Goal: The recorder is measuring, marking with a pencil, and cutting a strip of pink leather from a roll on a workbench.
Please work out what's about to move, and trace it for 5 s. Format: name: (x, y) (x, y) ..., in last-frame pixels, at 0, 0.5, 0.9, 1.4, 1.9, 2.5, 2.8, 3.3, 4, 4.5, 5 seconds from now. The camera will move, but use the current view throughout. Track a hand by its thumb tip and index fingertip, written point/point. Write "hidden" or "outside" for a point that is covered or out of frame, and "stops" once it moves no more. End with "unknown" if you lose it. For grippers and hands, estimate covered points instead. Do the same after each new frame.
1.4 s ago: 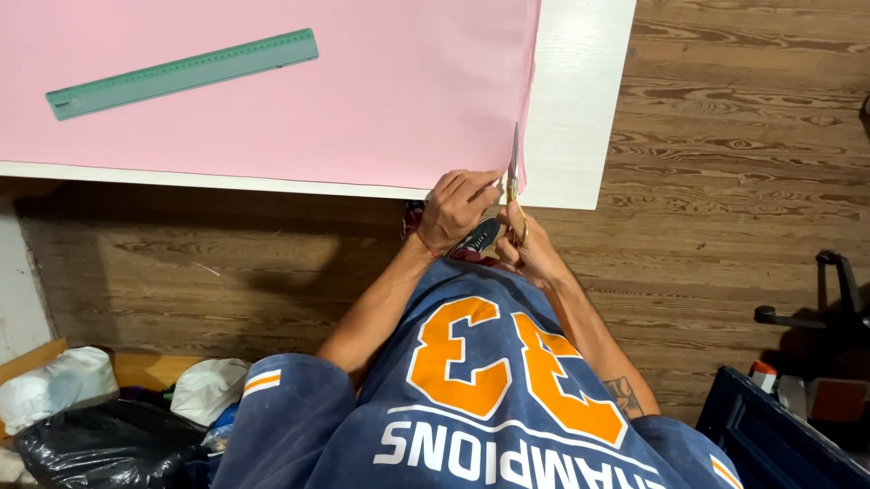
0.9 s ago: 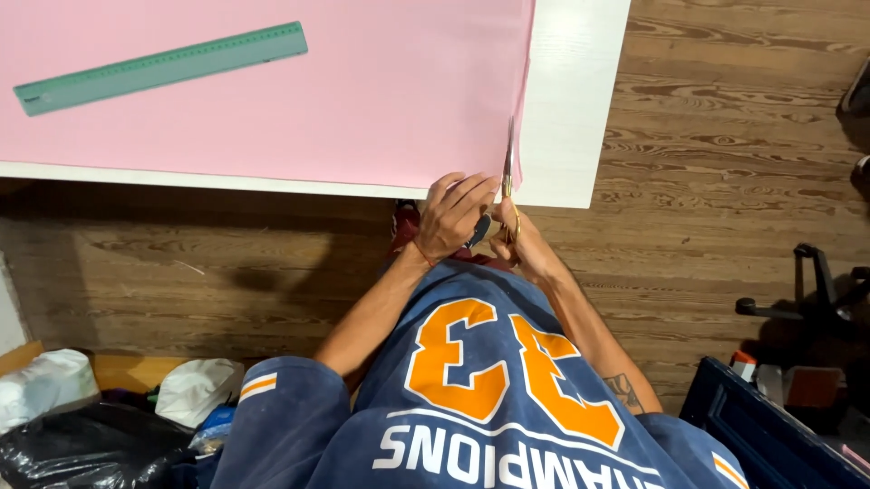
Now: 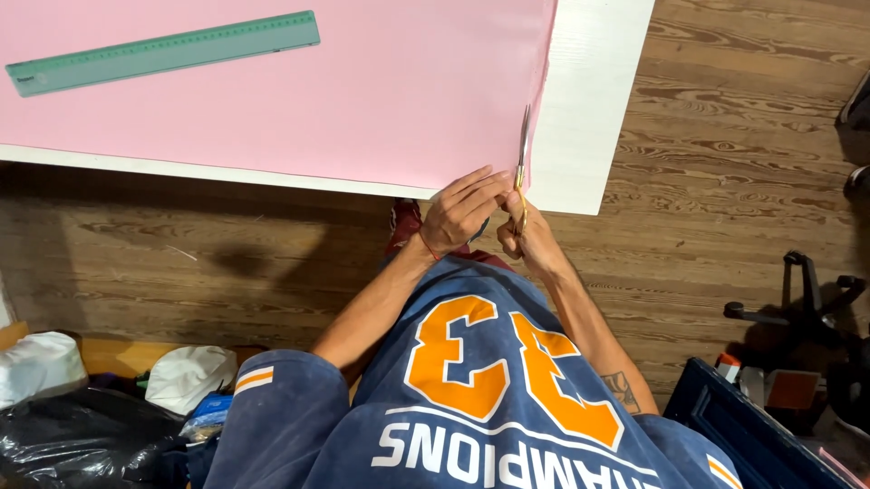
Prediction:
gold-handled scissors: (519, 173) (522, 166) (522, 162) (521, 158) (519, 148) (520, 152) (520, 167) (526, 159) (531, 149) (534, 138) (539, 130)
left hand: (503, 195)/(506, 191) (502, 198)/(502, 196) (502, 197)/(503, 199) (496, 195)/(504, 197) (492, 197)/(507, 196) (491, 194)/(505, 194) (493, 211)/(500, 202) (521, 239)/(520, 207) (506, 254)/(514, 217) (505, 255)/(517, 217) (506, 257)/(522, 219)
right hand: (517, 189)/(501, 210) (520, 186)/(495, 203) (519, 180)/(496, 191) (512, 177)/(491, 190) (516, 165)/(493, 183) (522, 164)/(493, 191) (527, 175)/(494, 208) (527, 170)/(509, 205) (527, 168)/(508, 188) (534, 154)/(510, 183) (530, 148)/(520, 174)

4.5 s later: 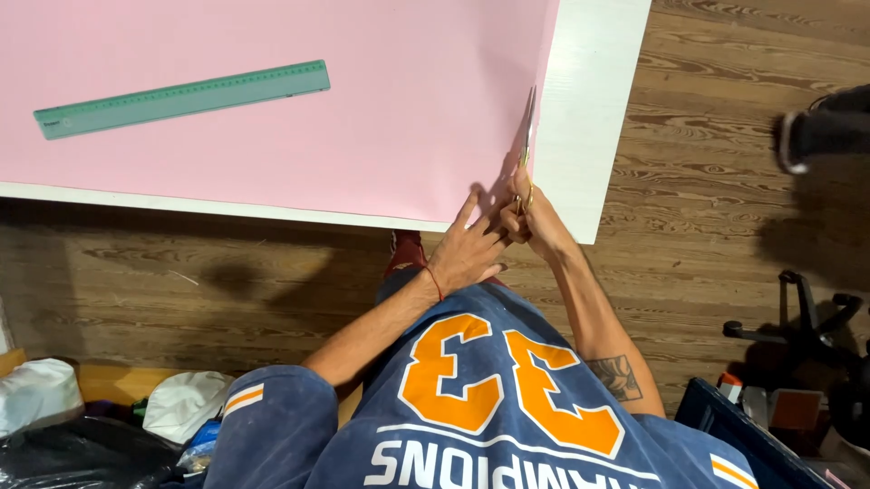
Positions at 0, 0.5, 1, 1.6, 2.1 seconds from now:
gold-handled scissors: (525, 152) (529, 144) (531, 133) stops
left hand: (501, 265)/(512, 228) (502, 268)/(516, 230) (501, 266)/(512, 233) (501, 268)/(514, 232) (501, 285)/(516, 240)
right hand: (525, 167)/(503, 196) (520, 162)/(512, 187) (531, 142)/(507, 170) (518, 137)/(517, 165) (520, 144)/(506, 175)

